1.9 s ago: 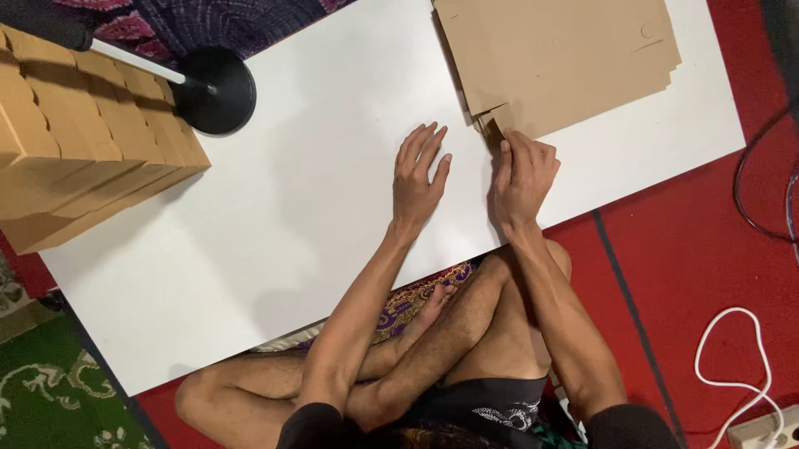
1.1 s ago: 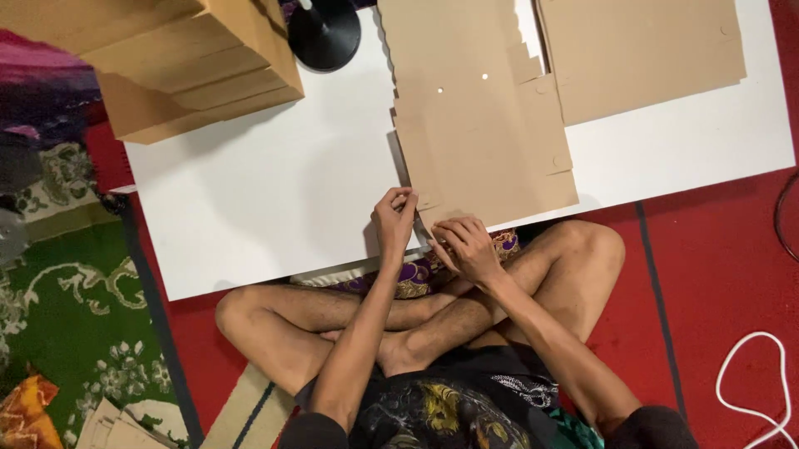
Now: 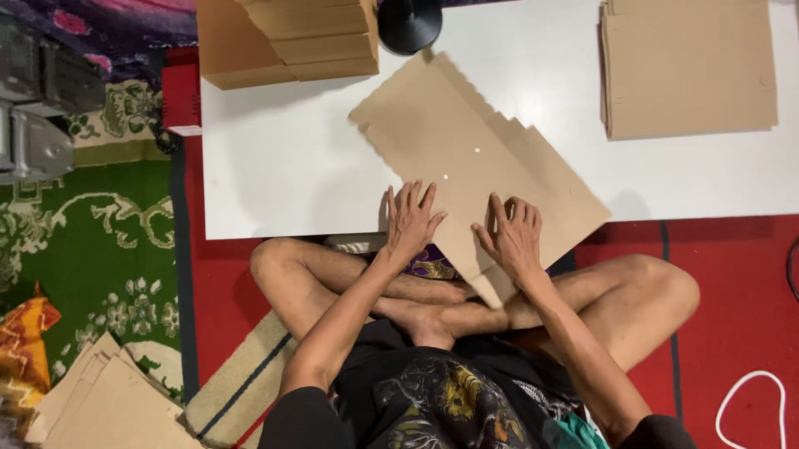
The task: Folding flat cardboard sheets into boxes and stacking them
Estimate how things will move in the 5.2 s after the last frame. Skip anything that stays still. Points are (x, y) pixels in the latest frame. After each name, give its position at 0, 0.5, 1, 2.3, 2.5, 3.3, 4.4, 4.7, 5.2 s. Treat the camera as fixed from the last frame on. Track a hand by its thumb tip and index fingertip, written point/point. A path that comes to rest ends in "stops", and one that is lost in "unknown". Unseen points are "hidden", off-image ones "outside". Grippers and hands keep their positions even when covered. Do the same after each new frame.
flat brown cardboard box blank with scalloped edge: (474, 175) (451, 191) (440, 189) (411, 188) (409, 186) stops
left hand: (446, 212)/(434, 186) (418, 219)/(391, 193) (382, 188)/(346, 162) (423, 185)/(407, 155) stops
right hand: (473, 225)/(494, 197) (470, 207)/(481, 187) (446, 185)/(456, 158) (425, 183)/(428, 154) (495, 160)/(501, 149) (491, 180)/(530, 151) (508, 160)/(543, 142) (468, 182)/(491, 151) (515, 159)/(550, 147)

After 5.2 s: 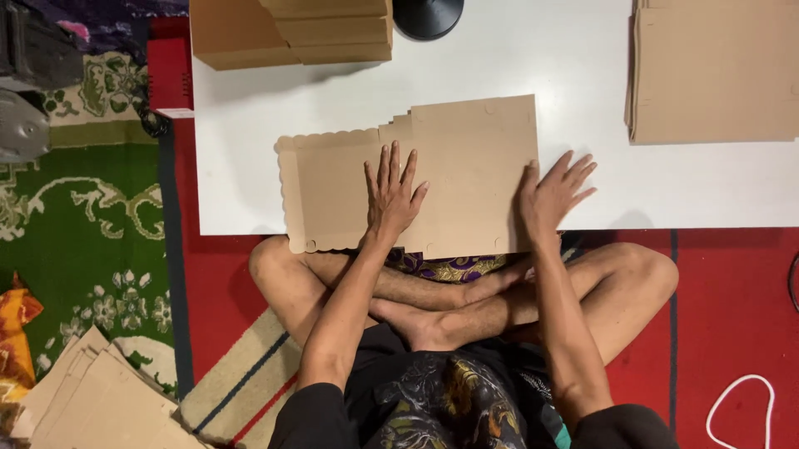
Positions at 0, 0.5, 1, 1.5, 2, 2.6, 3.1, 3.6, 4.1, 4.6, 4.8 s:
flat brown cardboard box blank with scalloped edge: (413, 183) (416, 184) (429, 189) (434, 190) (435, 191) (436, 191) (439, 194) (424, 185) (421, 181) (408, 168) (406, 167)
left hand: (429, 183)/(415, 151) (426, 182)/(418, 153) (437, 189)/(427, 158) (422, 183)/(423, 158) (416, 186)/(405, 157) (416, 186)/(405, 157) (418, 187)/(407, 158) (406, 180)/(393, 151) (396, 187)/(391, 176) (423, 198)/(411, 171) (433, 205)/(407, 170)
right hand: (533, 163)/(570, 151) (492, 168)/(512, 140) (478, 167)/(497, 141) (448, 183)/(463, 154) (436, 165)/(454, 133) (420, 160)/(425, 132) (422, 197)/(419, 168) (420, 218)/(419, 186) (426, 210)/(433, 178) (434, 195)/(433, 167) (522, 169)/(544, 142)

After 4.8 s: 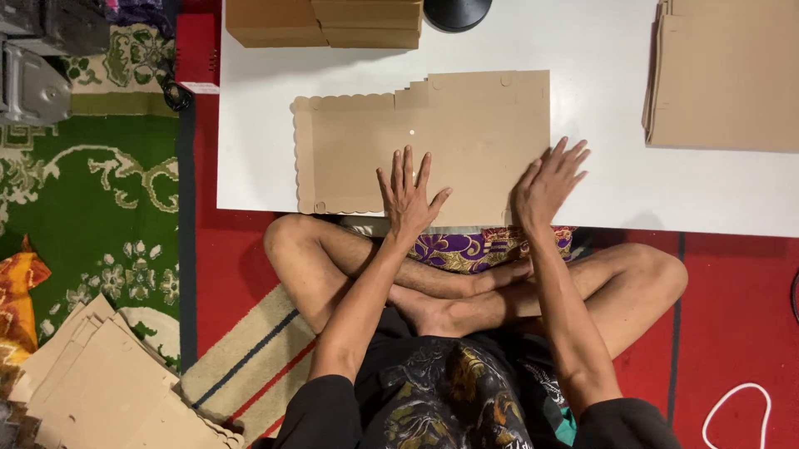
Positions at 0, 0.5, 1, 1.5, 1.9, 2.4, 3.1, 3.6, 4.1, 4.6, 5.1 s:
flat brown cardboard box blank with scalloped edge: (427, 151) (427, 151) (427, 150) (426, 152) (427, 152) (428, 153) (430, 153) (432, 153) (431, 154) (429, 155) (465, 172)
left hand: (451, 189)/(428, 153) (450, 187)/(428, 153) (450, 187)/(428, 152) (449, 189)/(428, 154) (449, 189)/(428, 154) (451, 190)/(431, 155) (452, 190)/(432, 155) (453, 191)/(434, 155) (452, 192)/(432, 156) (451, 192)/(431, 156) (469, 190)/(455, 165)
right hand: (541, 159)/(565, 134) (490, 189)/(495, 161) (537, 181)/(552, 159) (569, 162)/(608, 158) (577, 176)/(620, 176) (528, 170)/(560, 150) (464, 187)/(483, 149) (497, 197)/(526, 166) (506, 198)/(538, 174) (498, 183)/(527, 161) (481, 179)/(493, 153)

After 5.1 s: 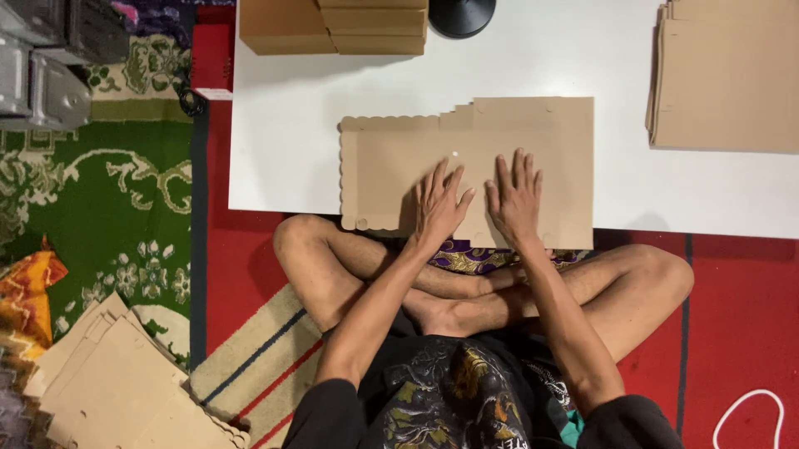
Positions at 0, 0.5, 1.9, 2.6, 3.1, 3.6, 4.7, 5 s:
flat brown cardboard box blank with scalloped edge: (469, 173) (478, 182) (478, 179) (479, 178) (482, 178) (500, 168) (512, 162) (513, 162)
left hand: (474, 191)/(460, 167) (423, 178)/(409, 149) (452, 186)/(440, 153) (435, 179)/(419, 149) (465, 180)/(450, 146) (388, 184)/(381, 158) (372, 175)/(368, 160) (385, 182)/(369, 158)
right hand: (485, 180)/(497, 155) (489, 194)/(507, 165) (480, 178)/(496, 152) (481, 177)/(495, 151) (483, 176)/(499, 149) (503, 165)/(517, 138) (447, 182)/(471, 146) (449, 182)/(471, 146)

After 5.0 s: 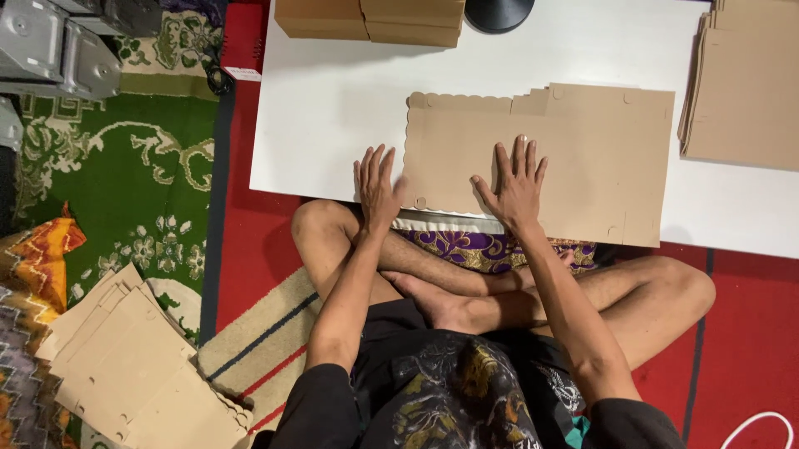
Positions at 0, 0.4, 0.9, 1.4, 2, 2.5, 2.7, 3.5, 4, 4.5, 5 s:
flat brown cardboard box blank with scalloped edge: (539, 162) (540, 163) (539, 161) (534, 163) (492, 163) (480, 164) stops
left hand: (407, 174)/(393, 149) (430, 195)/(399, 148) (445, 175)/(428, 140) (468, 165)/(453, 133) (428, 161)/(419, 126) (480, 175)/(458, 137) (483, 176)/(458, 136) (479, 174)/(458, 137) (471, 169)/(459, 138) stops
right hand: (472, 178)/(497, 144) (472, 177)/(497, 144) (471, 178)/(494, 144) (480, 178)/(492, 149) (460, 158)/(473, 133) (543, 154)/(557, 131) (576, 154)/(601, 135) (520, 157)/(535, 135) (589, 172)/(620, 155) (560, 175)/(590, 153) (484, 155)/(498, 129)

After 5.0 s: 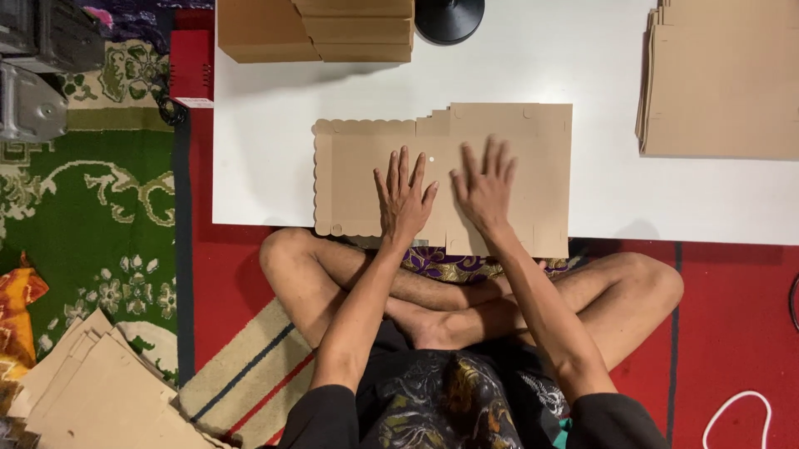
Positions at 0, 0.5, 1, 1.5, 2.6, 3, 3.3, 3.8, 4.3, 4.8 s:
flat brown cardboard box blank with scalloped edge: (446, 180) (448, 181) (453, 183) (472, 188) (477, 187) (476, 182) (475, 181) (475, 183) stops
left hand: (438, 182)/(423, 153) (436, 183)/(423, 155) (443, 188)/(431, 159) (442, 185)/(430, 154) (457, 186)/(445, 153) (403, 177)/(374, 156) (456, 196)/(444, 162) (425, 181)/(411, 152) (416, 178)/(387, 155) (418, 184)/(395, 158)
right hand: (450, 168)/(462, 141) (437, 169)/(453, 139) (453, 171)/(476, 147) (462, 182)/(474, 156) (466, 179)/(482, 152) (464, 177)/(476, 150) (465, 176)/(477, 150) (464, 177)/(476, 150) stops

